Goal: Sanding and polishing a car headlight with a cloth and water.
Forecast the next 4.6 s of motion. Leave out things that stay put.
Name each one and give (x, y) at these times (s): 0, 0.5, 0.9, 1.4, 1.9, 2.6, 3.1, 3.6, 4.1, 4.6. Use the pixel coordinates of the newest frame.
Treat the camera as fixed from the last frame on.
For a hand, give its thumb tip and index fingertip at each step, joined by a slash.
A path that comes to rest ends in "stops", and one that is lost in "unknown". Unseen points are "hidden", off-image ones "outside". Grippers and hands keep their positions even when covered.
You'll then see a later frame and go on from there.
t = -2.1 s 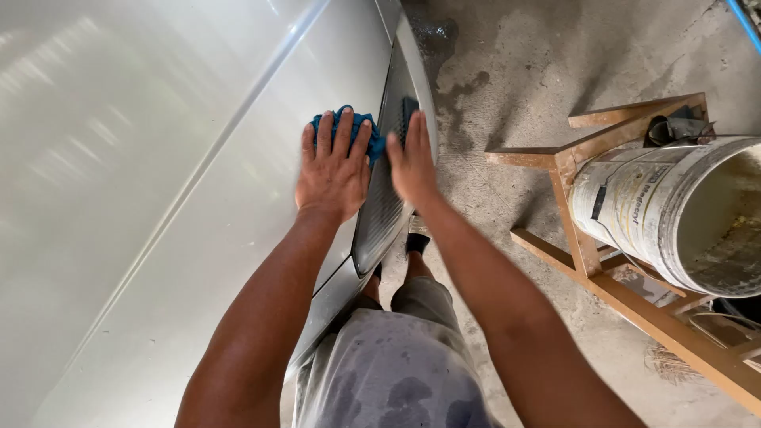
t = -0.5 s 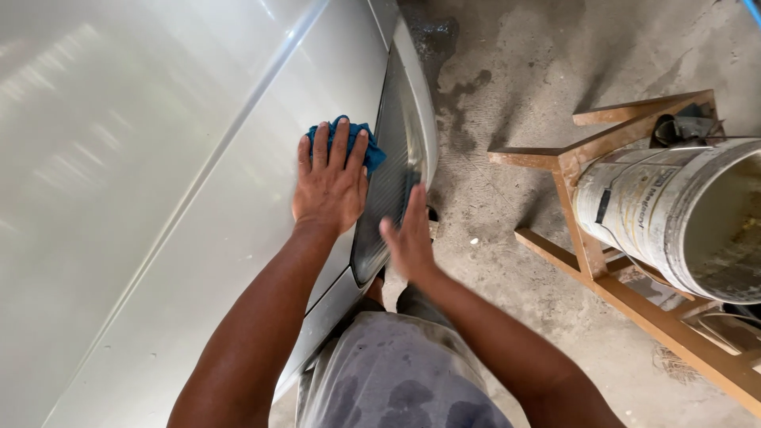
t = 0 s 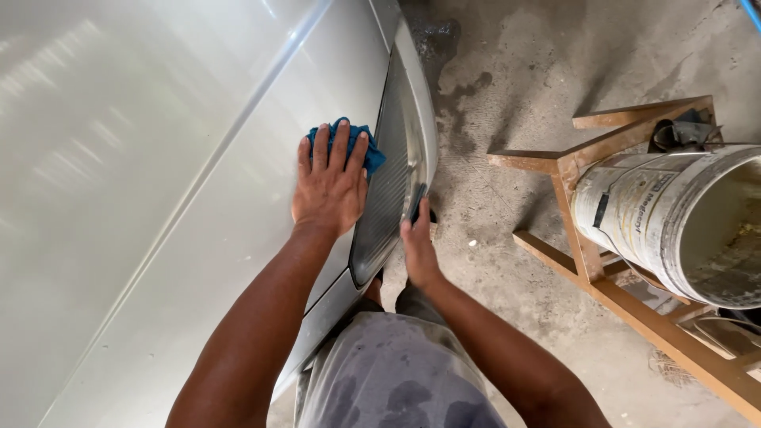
blue cloth: (345, 144) (344, 144) (344, 144) (345, 144) (345, 144) (343, 143) (344, 144) (364, 125) (368, 111) (370, 111)
dark folded sandpaper: (419, 200) (385, 192) (416, 119) (409, 129) (391, 176) (387, 167) (384, 214) (396, 189) (414, 102) (426, 154)
left hand: (362, 173)/(361, 134) (363, 174)/(361, 134) (364, 175)/(361, 134) (362, 175)/(362, 134) (362, 176)/(361, 135) (361, 175)/(360, 134) (361, 174)/(361, 134) (379, 156)/(382, 115) (386, 144)/(386, 103) (385, 143)/(387, 103)
right hand: (409, 221)/(426, 198) (361, 242)/(379, 191) (405, 130)/(422, 115) (398, 136)/(415, 115) (370, 219)/(386, 178) (367, 211)/(384, 166) (363, 257)/(378, 214) (379, 234)/(392, 193) (423, 99)/(415, 94) (433, 156)/(423, 150)

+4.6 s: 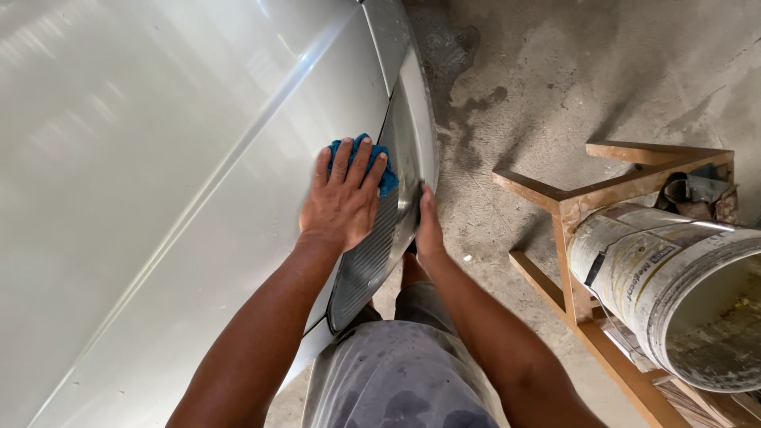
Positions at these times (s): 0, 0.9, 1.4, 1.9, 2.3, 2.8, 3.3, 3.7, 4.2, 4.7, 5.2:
dark folded sandpaper: (422, 190) (407, 180) (406, 128) (399, 111) (403, 179) (404, 209) (415, 147) (420, 177) (422, 208) (388, 218) (407, 183)
right hand: (429, 195)/(421, 183) (394, 212)/(408, 177) (404, 145)/(410, 124) (396, 129)/(402, 108) (392, 215)/(404, 179) (395, 242)/(408, 206) (425, 140)/(415, 137) (428, 175)/(421, 166) (429, 206)/(421, 198) (383, 249)/(391, 210) (395, 209)/(411, 180)

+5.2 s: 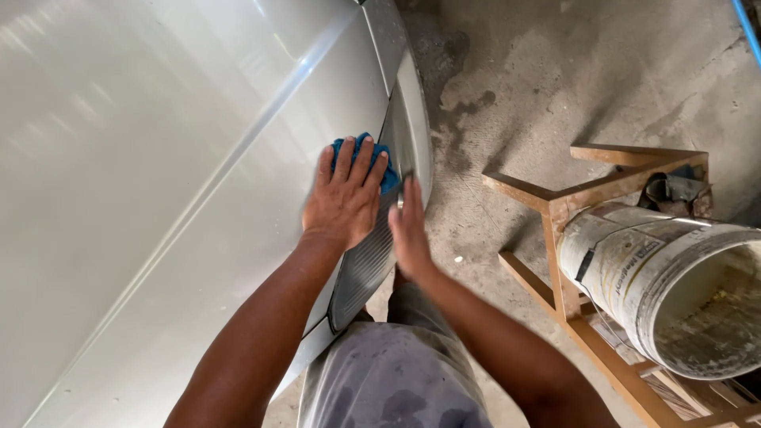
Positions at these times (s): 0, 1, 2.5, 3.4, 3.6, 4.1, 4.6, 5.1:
blue cloth: (363, 158) (384, 193) (569, 298) (710, 284) (710, 284) (679, 273) outside outside
dark folded sandpaper: (407, 183) (410, 242) (649, 367) (710, 286) (717, 243) (724, 224) (742, 260) outside
left hand: (377, 193)/(382, 152) (389, 243)/(404, 208) (624, 349)/(614, 329) (711, 289)/(707, 288) (715, 244)/(708, 244) (723, 225)/(717, 226) (743, 261)/(738, 245) outside
right hand: (395, 208)/(410, 180) (410, 256)/(410, 231) (656, 374)/(660, 360) (720, 305)/(708, 292) (691, 284)/(688, 284) (618, 256)/(649, 256) (748, 321)/(740, 319) outside

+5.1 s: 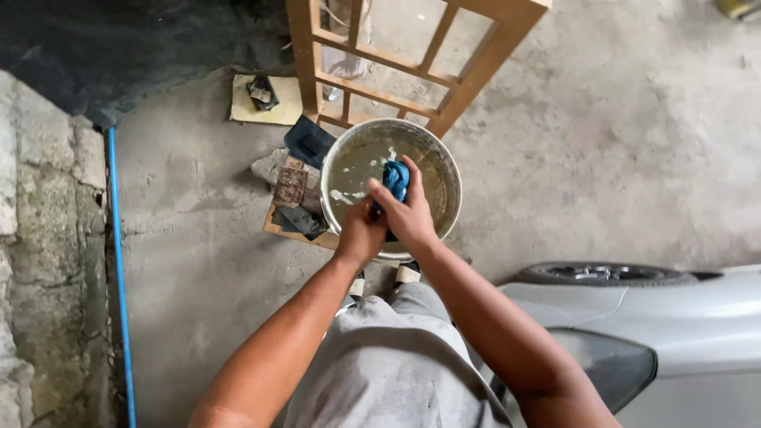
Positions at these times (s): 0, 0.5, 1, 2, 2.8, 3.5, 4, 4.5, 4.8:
blue cloth: (395, 181) (421, 168) (407, 176) (641, 367) (602, 349) (695, 403) stops
dark folded sandpaper: (377, 212) (380, 205) (393, 220) (469, 320) (467, 342) (570, 348) (585, 373) (592, 367) (642, 356)
left hand: (387, 211)/(390, 203) (379, 209)/(379, 205) (396, 213)/(398, 205) (470, 324)/(471, 322) (468, 345)/(469, 338) (560, 352)/(575, 338) (578, 404)/(588, 373) (587, 412)/(600, 372) (627, 393)/(635, 351)
right hand: (375, 183)/(400, 159) (407, 172)/(415, 150) (397, 160)/(401, 174) (624, 364)/(644, 356) (572, 373)/(577, 353) (647, 403)/(664, 390) stops

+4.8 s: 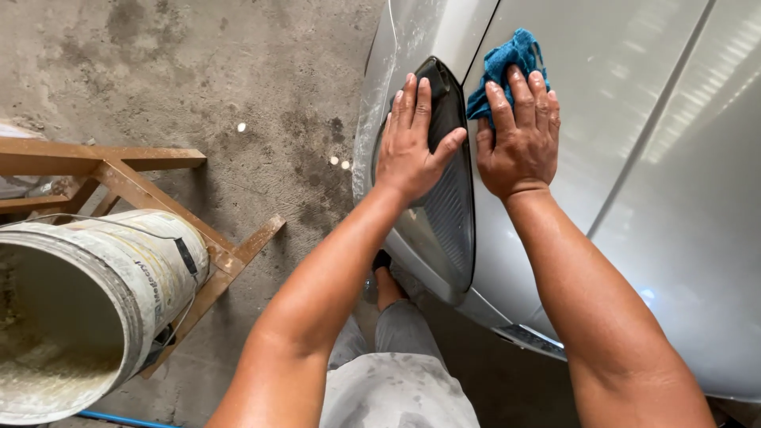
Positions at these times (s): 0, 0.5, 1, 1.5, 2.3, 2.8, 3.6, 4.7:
dark folded sandpaper: (429, 82) (429, 80) (437, 77) (431, 105) hidden hidden (447, 190) (389, 139)
left hand: (460, 140)/(421, 84) (464, 129)/(422, 78) (468, 127)/(428, 80) (455, 141)/(425, 103) (443, 143)/(442, 100) (455, 146)/(445, 103) (460, 223)/(459, 187) (396, 150)/(384, 131)

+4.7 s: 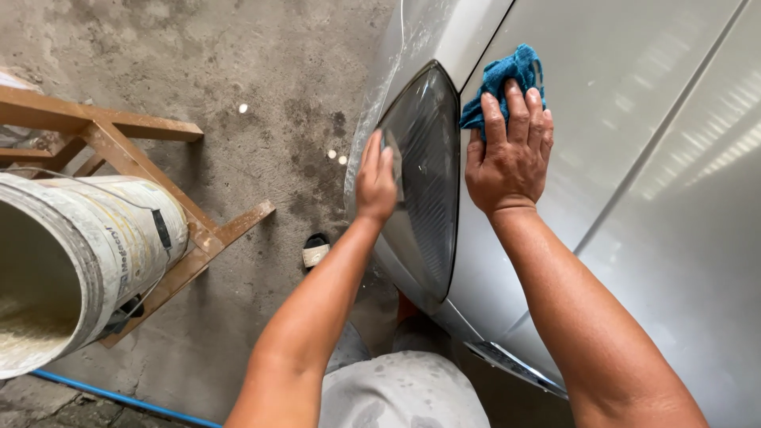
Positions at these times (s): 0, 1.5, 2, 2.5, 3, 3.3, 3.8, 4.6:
dark folded sandpaper: (382, 141) hidden (376, 169) (394, 176) (414, 183) hidden hidden hidden
left hand: (386, 153)/(378, 133) (401, 135)/(390, 111) (394, 189)/(371, 163) (440, 219)/(396, 172) (453, 230)/(424, 183) (457, 171)/(441, 117) (455, 188)/(448, 134) (450, 211)/(435, 164)

